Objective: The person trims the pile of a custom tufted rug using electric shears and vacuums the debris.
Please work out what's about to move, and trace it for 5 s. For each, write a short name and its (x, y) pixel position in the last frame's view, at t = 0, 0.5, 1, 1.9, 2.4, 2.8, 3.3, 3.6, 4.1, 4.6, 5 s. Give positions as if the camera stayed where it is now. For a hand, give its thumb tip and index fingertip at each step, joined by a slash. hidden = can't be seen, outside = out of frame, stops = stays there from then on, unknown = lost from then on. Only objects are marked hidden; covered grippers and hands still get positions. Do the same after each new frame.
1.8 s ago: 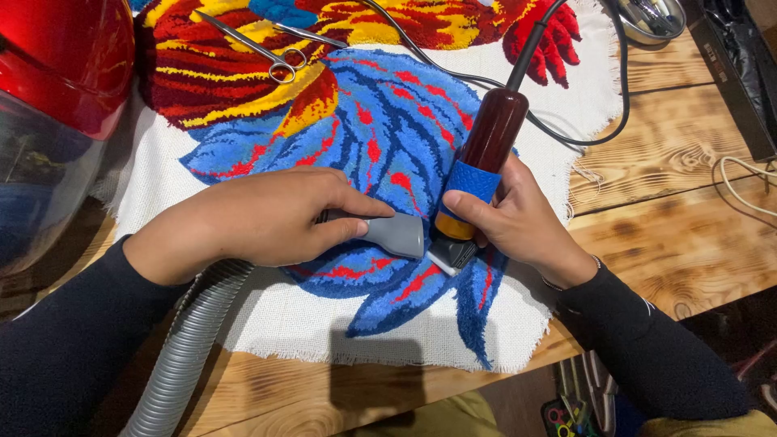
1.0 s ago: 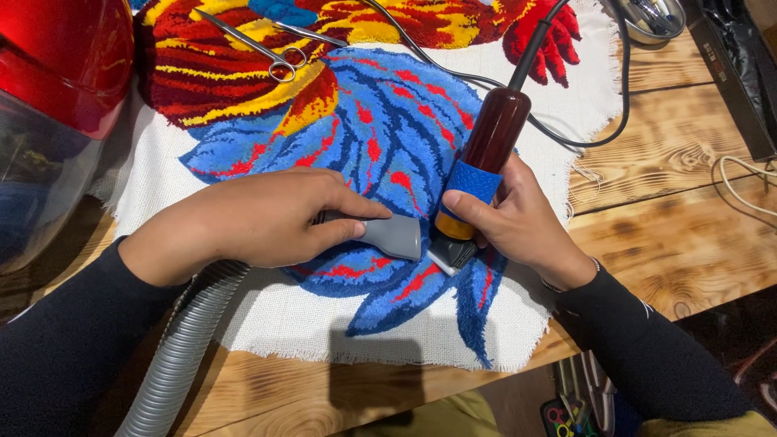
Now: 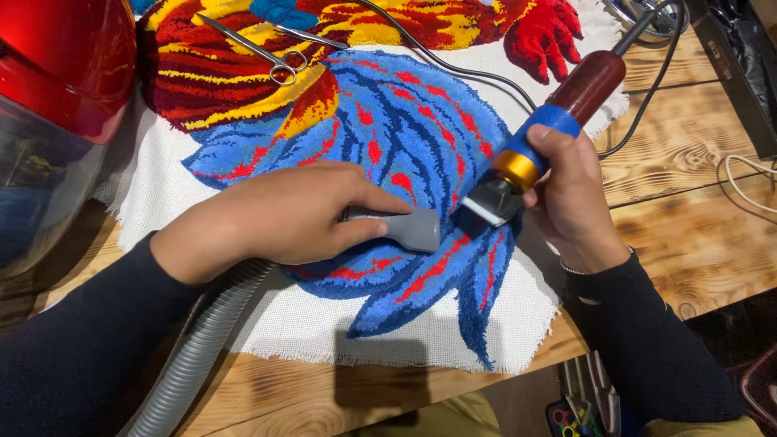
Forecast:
maroon electric shears with blue grip: (552, 130) (561, 125) (566, 124) (599, 120) (622, 116) (594, 119) (542, 129) (541, 129) (528, 135) (541, 133) (527, 135)
gray vacuum nozzle with ribbed hose: (404, 228) (421, 237) (420, 211) (441, 183) (449, 199) (429, 191) (414, 213) (412, 217) (412, 221) stops
left hand: (382, 235)/(412, 210) (403, 248)/(432, 220) (390, 215)/(423, 190) (413, 190)/(442, 165) (428, 207)/(457, 178) (410, 200)/(425, 173) (384, 230)/(426, 195) (382, 236)/(412, 204) (381, 238)/(415, 205) (381, 239)/(410, 209) (383, 244)/(416, 207)
right hand: (538, 129)/(536, 132) (554, 119)/(541, 132) (563, 113)/(545, 123) (602, 98)/(582, 109) (626, 96)/(595, 100) (577, 116)/(579, 109) (512, 151)/(520, 128) (512, 160)/(528, 115) (504, 166)/(515, 122) (506, 168)/(523, 130) (506, 164)/(515, 116)

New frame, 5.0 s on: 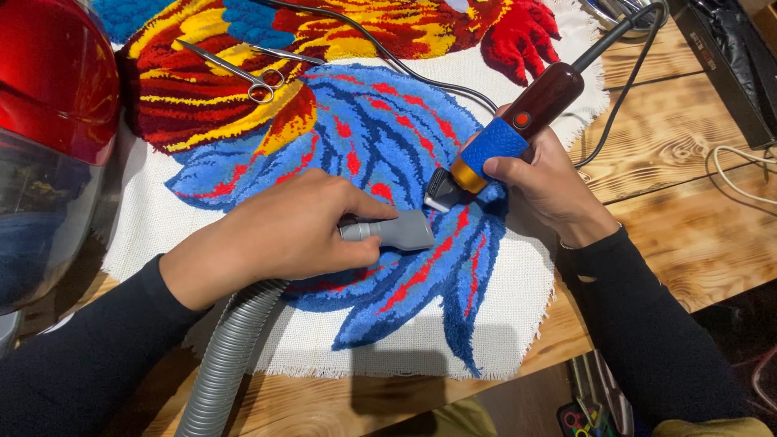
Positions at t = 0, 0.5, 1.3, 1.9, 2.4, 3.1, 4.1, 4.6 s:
maroon electric shears with blue grip: (506, 135) (517, 129) (514, 126) (505, 134) (537, 118) (530, 114) (505, 134) (509, 133)
gray vacuum nozzle with ribbed hose: (398, 231) (412, 225) (398, 229) (396, 230) (431, 209) (401, 224) (392, 234) (388, 232)
left hand: (371, 253)/(402, 214) (391, 250)/(411, 212) (377, 250)/(399, 214) (375, 254)/(396, 214) (417, 225)/(430, 195) (371, 235)/(403, 207) (366, 253)/(391, 216) (361, 254)/(384, 211)
right hand: (487, 165)/(494, 118) (492, 159)/(506, 112) (492, 156)/(500, 115) (486, 164)/(493, 120) (516, 136)/(529, 107) (519, 126)/(526, 104) (491, 152)/(499, 127) (494, 153)/(505, 126)

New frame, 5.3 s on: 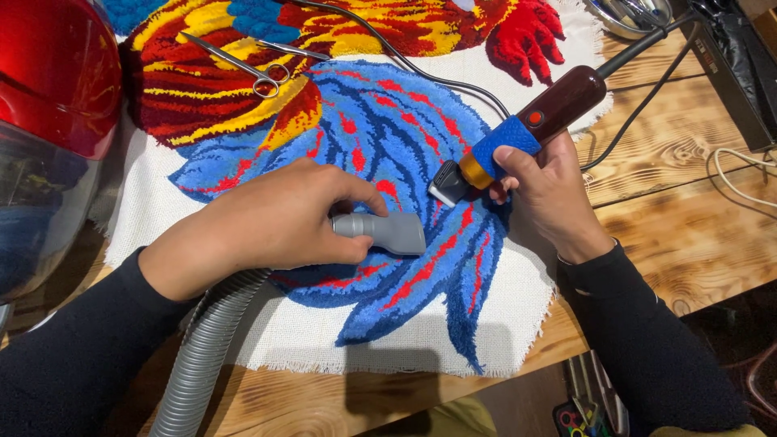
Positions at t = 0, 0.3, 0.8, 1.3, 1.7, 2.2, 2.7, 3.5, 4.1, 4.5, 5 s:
maroon electric shears with blue grip: (518, 134) (512, 137) (518, 135) (507, 145) (517, 144) (510, 150) (505, 156) (551, 128) (553, 124) (577, 120) (586, 114)
gray vacuum nozzle with ribbed hose: (390, 231) (390, 231) (388, 232) (388, 233) (383, 232) (384, 234) (383, 239) (409, 232) (428, 227) (438, 179) (442, 199)
left hand: (361, 252)/(382, 210) (361, 252)/(381, 210) (360, 254)/(382, 210) (360, 255)/(382, 213) (354, 251)/(377, 213) (362, 256)/(377, 216) (360, 259)/(376, 224) (379, 240)/(413, 213) (400, 236)/(435, 204) (406, 187)/(438, 159) (412, 205)/(443, 178)
right hand: (501, 148)/(516, 131) (495, 150)/(509, 134) (501, 149)/(515, 132) (489, 159)/(501, 143) (498, 157)/(506, 145) (493, 164)/(505, 144) (488, 170)/(501, 151) (551, 119)/(549, 125) (561, 111)/(542, 123) (585, 106)/(568, 113) (582, 103)/(563, 121)

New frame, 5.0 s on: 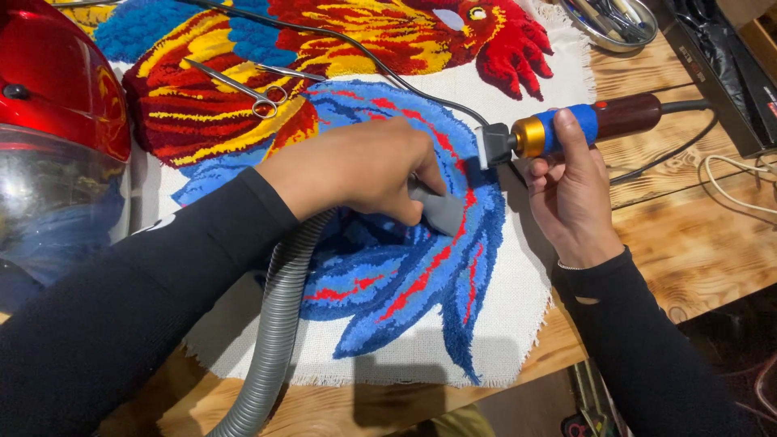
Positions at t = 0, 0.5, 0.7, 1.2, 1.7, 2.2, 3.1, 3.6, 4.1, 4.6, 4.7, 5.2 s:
maroon electric shears with blue grip: (572, 127) (572, 109) (526, 117) (504, 130) (509, 127) (504, 133) (495, 136) (498, 132) (490, 138) (485, 142) (494, 135) (483, 143)
gray vacuum nozzle with ribbed hose: (437, 210) (404, 177) (405, 203) (411, 213) (408, 216) (407, 216) (406, 218) stops
left hand: (409, 217)/(438, 191) (380, 186)/(400, 156) (378, 210)/(401, 181) (380, 226)/(410, 194) (380, 229)/(405, 197) (376, 227)/(403, 196) (373, 229)/(403, 200) (372, 227)/(403, 198) (371, 230)/(402, 201) stops
right hand: (568, 117)/(551, 134) (540, 118)/(539, 118) (489, 139)/(502, 113) (477, 156)/(484, 125) (485, 151)/(493, 120) (484, 159)/(486, 132) (472, 159)/(477, 134) (475, 156)/(481, 131) (463, 161)/(468, 139) (459, 163)/(463, 144) (465, 158)/(472, 135) (457, 167)/(464, 142)

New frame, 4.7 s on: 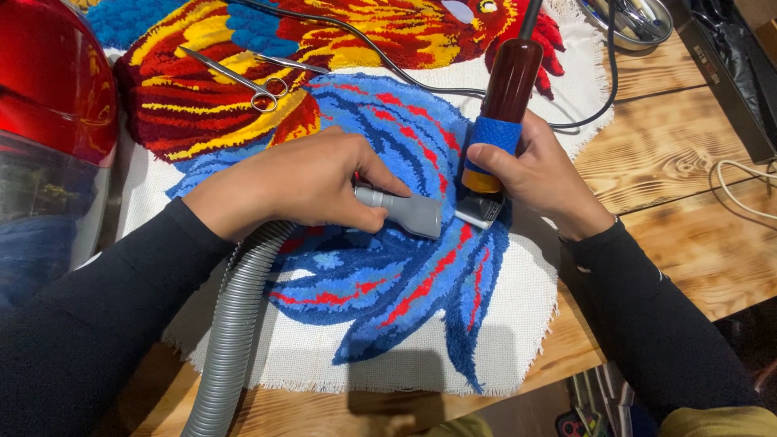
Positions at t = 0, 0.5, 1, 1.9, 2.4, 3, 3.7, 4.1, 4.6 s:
maroon electric shears with blue grip: (500, 129) (489, 136) (499, 128) (566, 96) (531, 124) (526, 127) (524, 126) (511, 131) (514, 118)
gray vacuum nozzle with ribbed hose: (407, 212) (406, 212) (406, 213) (442, 193) (407, 205) (407, 210) stops
left hand: (372, 222)/(404, 195) (373, 221)/(403, 194) (373, 223)/(405, 196) (416, 205)/(439, 177) (383, 226)/(406, 188) (387, 231)/(411, 197) (383, 231)/(411, 198) (381, 231)/(408, 199) (378, 231)/(405, 198)
right hand: (471, 151)/(478, 129) (463, 160)/(470, 136) (468, 149)/(478, 127) (540, 96)/(544, 96) (501, 151)/(511, 117) (497, 156)/(503, 125) (496, 153)/(500, 122) (488, 158)/(489, 126) (483, 147)/(492, 112)

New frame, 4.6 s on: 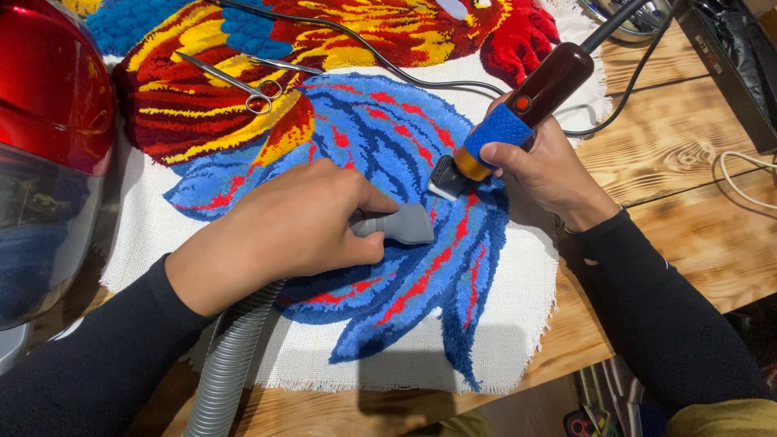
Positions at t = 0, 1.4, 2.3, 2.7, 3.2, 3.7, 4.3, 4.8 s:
maroon electric shears with blue grip: (515, 119) (502, 131) (515, 123) (509, 128) (513, 125) (505, 131) (510, 122) (502, 128)
left hand: (375, 246)/(402, 210) (363, 244)/(385, 201) (373, 244)/(396, 204) (369, 245)/(396, 207) (365, 247)/(392, 207) stops

